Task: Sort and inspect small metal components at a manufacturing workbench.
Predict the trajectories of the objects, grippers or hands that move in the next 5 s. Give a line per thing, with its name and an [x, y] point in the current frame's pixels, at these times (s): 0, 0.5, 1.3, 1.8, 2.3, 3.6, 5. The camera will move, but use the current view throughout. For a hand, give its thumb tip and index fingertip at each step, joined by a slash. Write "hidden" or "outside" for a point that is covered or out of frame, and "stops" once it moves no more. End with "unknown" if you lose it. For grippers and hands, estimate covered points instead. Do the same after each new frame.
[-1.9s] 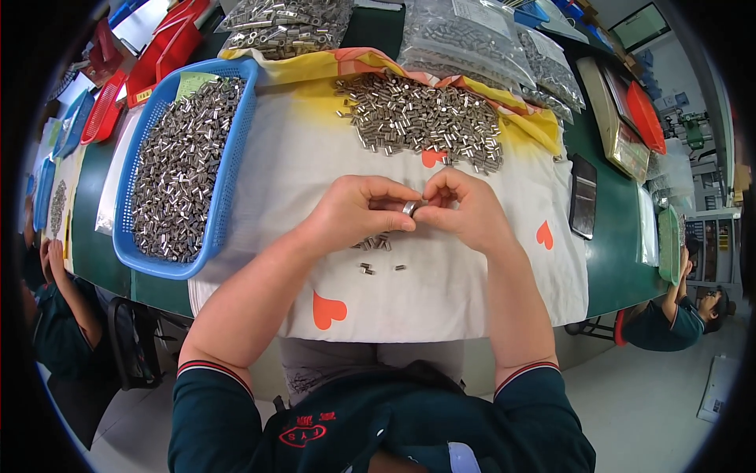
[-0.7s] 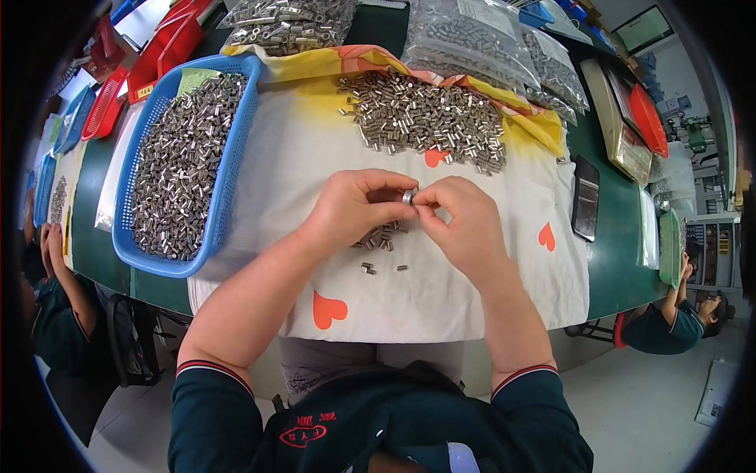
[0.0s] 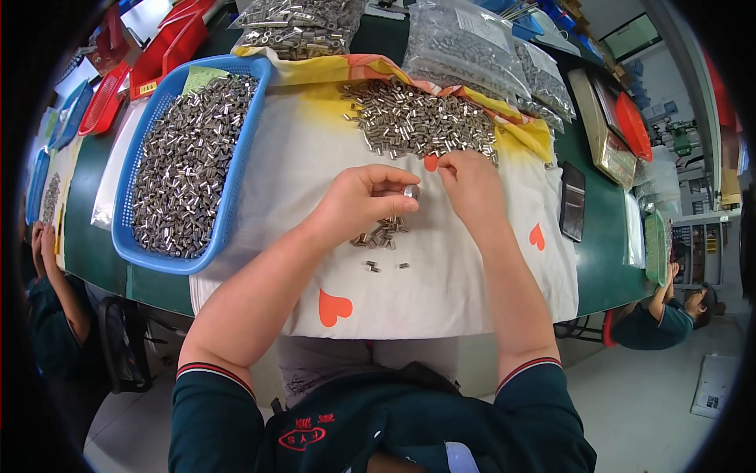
round steel ring gauge: [411, 193] [406, 186] [406, 197] [423, 231] [422, 230] [419, 239] [406, 190]
small metal sleeve: [441, 167] [432, 175] [413, 196] hidden hidden hidden hidden
left hand: [412, 206]/[416, 184] [407, 197]/[408, 173] [405, 207]/[407, 186] [419, 250]/[423, 224] [423, 250]/[429, 225] [416, 256]/[422, 230] [399, 196]/[410, 172]
right hand: [441, 168]/[444, 165] [438, 178]/[437, 177] [424, 203]/[425, 194] [373, 127]/[369, 112] [350, 112]/[355, 103] [438, 129]/[436, 121] [426, 192]/[423, 182]

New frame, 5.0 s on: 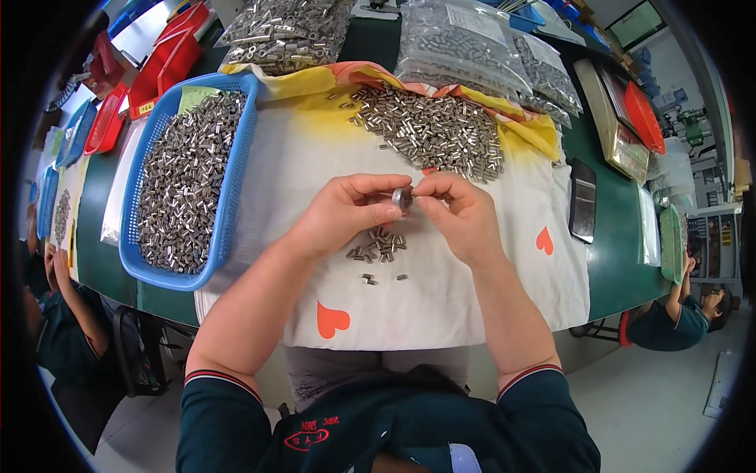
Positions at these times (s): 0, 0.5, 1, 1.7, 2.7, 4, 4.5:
round steel ring gauge: [402, 199] [404, 197] [411, 217] [411, 209] [409, 211] [409, 216] [406, 193]
small metal sleeve: hidden hidden hidden hidden hidden [431, 177] [421, 191]
left hand: [394, 206]/[406, 180] [399, 212]/[404, 186] [408, 232]/[413, 208] [405, 228]/[414, 202] [406, 225]/[412, 201] [405, 229]/[411, 204] [404, 207]/[409, 186]
right hand: [423, 200]/[418, 190] [418, 207]/[418, 199] [449, 175]/[449, 170] [437, 177]/[437, 171] [439, 194]/[438, 186] [433, 192]/[432, 188] [429, 197]/[424, 188]

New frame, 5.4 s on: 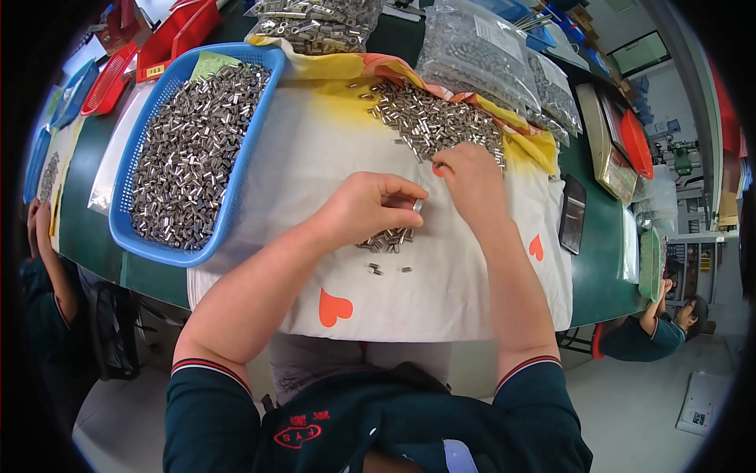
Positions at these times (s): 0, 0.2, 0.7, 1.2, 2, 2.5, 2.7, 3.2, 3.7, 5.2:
small metal sleeve: [436, 164] [436, 166] [424, 198] [421, 200] hidden hidden hidden hidden hidden hidden
small metal sleeve: hidden hidden hidden hidden [425, 165] [425, 196] [422, 197] [425, 203] hidden hidden
left hand: [414, 221]/[419, 200] [418, 220]/[421, 198] [414, 207]/[420, 187] [415, 206]/[418, 185] [417, 229]/[420, 207] [415, 204]/[419, 184] [413, 207]/[418, 187] [418, 214]/[421, 195] stops
right hand: [443, 164]/[442, 160] [444, 175]/[444, 172] [433, 206]/[431, 197] [430, 208]/[430, 200] [431, 173]/[434, 167] [432, 201]/[432, 195] [431, 206]/[430, 199] [435, 209]/[434, 197] [426, 166]/[430, 165] [441, 172]/[444, 169]

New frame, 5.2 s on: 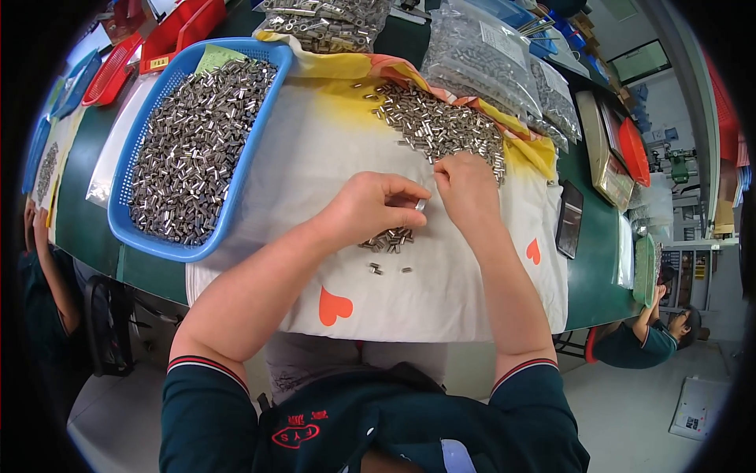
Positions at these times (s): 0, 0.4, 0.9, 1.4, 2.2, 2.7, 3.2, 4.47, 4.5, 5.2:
round steel ring gauge: [421, 206] [415, 191] [414, 196] [419, 207] [415, 195] [418, 203] [415, 191] [419, 218] [419, 216] [416, 194]
small metal sleeve: [435, 169] [423, 193] [419, 199] hidden hidden hidden hidden hidden hidden hidden
small metal sleeve: hidden hidden hidden [422, 154] [421, 198] hidden hidden hidden hidden hidden
small metal sleeve: hidden hidden hidden hidden hidden hidden hidden [403, 160] [406, 161] [423, 200]
left hand: [417, 221]/[421, 199] [415, 203]/[420, 183] [414, 208]/[415, 188] [416, 221]/[421, 200] [417, 207]/[419, 188] [418, 217]/[421, 196] [416, 201]/[418, 183] [415, 232]/[424, 209] [413, 234]/[422, 211] [414, 208]/[417, 186]
right hand: [441, 174]/[444, 171] [432, 201]/[430, 193] [429, 207]/[428, 198] [427, 157]/[428, 153] [427, 208]/[427, 199] [439, 179]/[442, 176] [438, 190]/[439, 188] [413, 159]/[409, 156] [415, 162]/[410, 158] [429, 205]/[434, 199]

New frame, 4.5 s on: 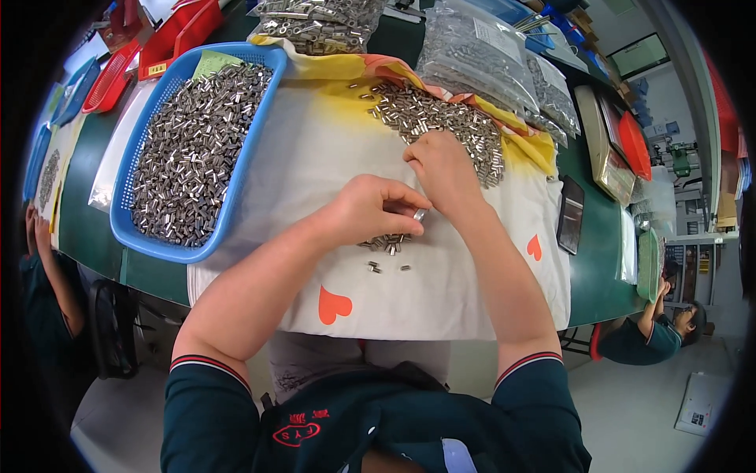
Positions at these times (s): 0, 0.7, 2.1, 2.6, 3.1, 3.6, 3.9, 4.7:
round steel ring gauge: [419, 214] [417, 192] [414, 190] [413, 198] [419, 206] [417, 201] [418, 194] [418, 207]
small metal sleeve: [406, 160] [423, 197] hidden hidden hidden hidden hidden hidden
small metal sleeve: hidden hidden hidden hidden [430, 159] [429, 175] [429, 185] [427, 203]
left hand: [414, 232]/[423, 209] [414, 206]/[417, 183] [414, 201]/[417, 181] [412, 213]/[412, 191] [415, 219]/[420, 198] [415, 214]/[423, 193] [416, 205]/[422, 186] [419, 217]/[423, 199]
right hand: [415, 160]/[410, 157] [429, 202]/[434, 197] [433, 198]/[430, 190] [429, 209]/[429, 204] [431, 162]/[436, 153] [431, 179]/[433, 173] [437, 189]/[436, 183] [428, 209]/[431, 201]

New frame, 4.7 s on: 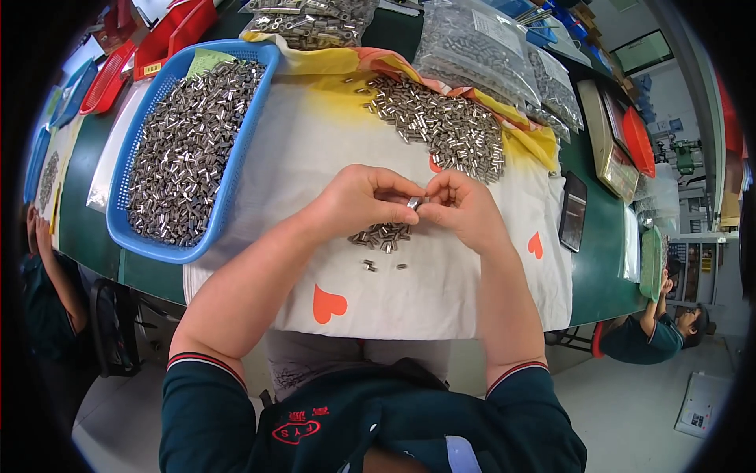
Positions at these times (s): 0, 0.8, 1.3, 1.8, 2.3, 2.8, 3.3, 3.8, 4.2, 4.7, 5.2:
small metal sleeve: hidden [436, 177] [414, 200] [416, 194] hidden hidden hidden hidden hidden hidden hidden
small metal sleeve: hidden hidden hidden hidden [437, 161] [426, 182] [416, 194] [419, 201] hidden hidden hidden
small metal sleeve: hidden hidden hidden hidden hidden hidden [421, 159] [421, 159] [417, 163] [419, 198] [421, 204]
right hand: [424, 205]/[427, 198] [440, 183]/[440, 178] [424, 206]/[425, 201] [423, 203]/[425, 196] [446, 167]/[448, 163] [434, 181]/[435, 182] [425, 204]/[424, 194] [420, 210]/[423, 203] [421, 167]/[429, 162] [426, 207]/[426, 200] [422, 208]/[430, 201]

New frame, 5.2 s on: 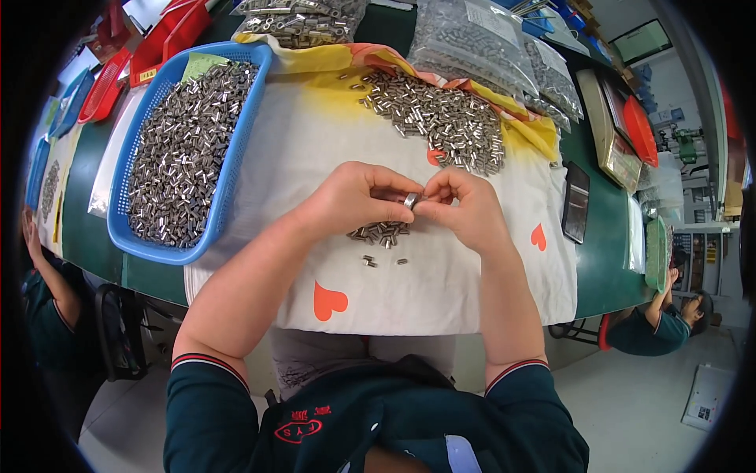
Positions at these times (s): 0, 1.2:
round steel ring gauge: [410, 201] [408, 185]
left hand: [409, 216]/[415, 191] [407, 197]/[412, 174]

